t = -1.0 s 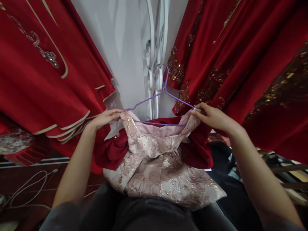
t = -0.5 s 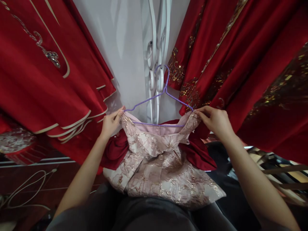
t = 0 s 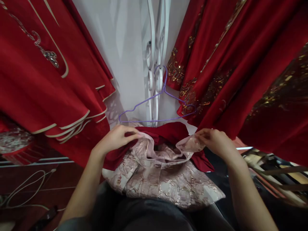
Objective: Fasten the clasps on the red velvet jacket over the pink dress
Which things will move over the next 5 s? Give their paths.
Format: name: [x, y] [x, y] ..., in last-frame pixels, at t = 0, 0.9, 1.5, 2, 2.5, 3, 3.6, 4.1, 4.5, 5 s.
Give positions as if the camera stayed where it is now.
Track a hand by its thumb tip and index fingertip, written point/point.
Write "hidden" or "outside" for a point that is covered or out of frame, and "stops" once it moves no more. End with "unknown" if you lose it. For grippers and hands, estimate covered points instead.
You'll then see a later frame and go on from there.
pink brocade dress: [160, 175] [163, 172] [163, 172] [164, 171] [164, 171] [163, 168] [160, 165] stops
red velvet jacket: [156, 133] [156, 133] [156, 133] [156, 133] [156, 133] [156, 133] [156, 133] [156, 133] [156, 133] [148, 126]
left hand: [141, 135]/[143, 136] [162, 143]/[162, 143] [162, 142]/[162, 142] [161, 141]/[161, 142] [162, 141]/[162, 142] [157, 128]/[157, 130] [114, 119]/[116, 122] [143, 105]/[145, 102] [121, 114]/[123, 116] [129, 110]/[129, 109]
right hand: [196, 135]/[195, 136] [214, 125]/[215, 125] [212, 122]/[212, 121] [215, 120]/[213, 119] [214, 118]/[214, 116] [188, 109]/[187, 107] [193, 107]/[193, 107] [192, 108]/[193, 109] stops

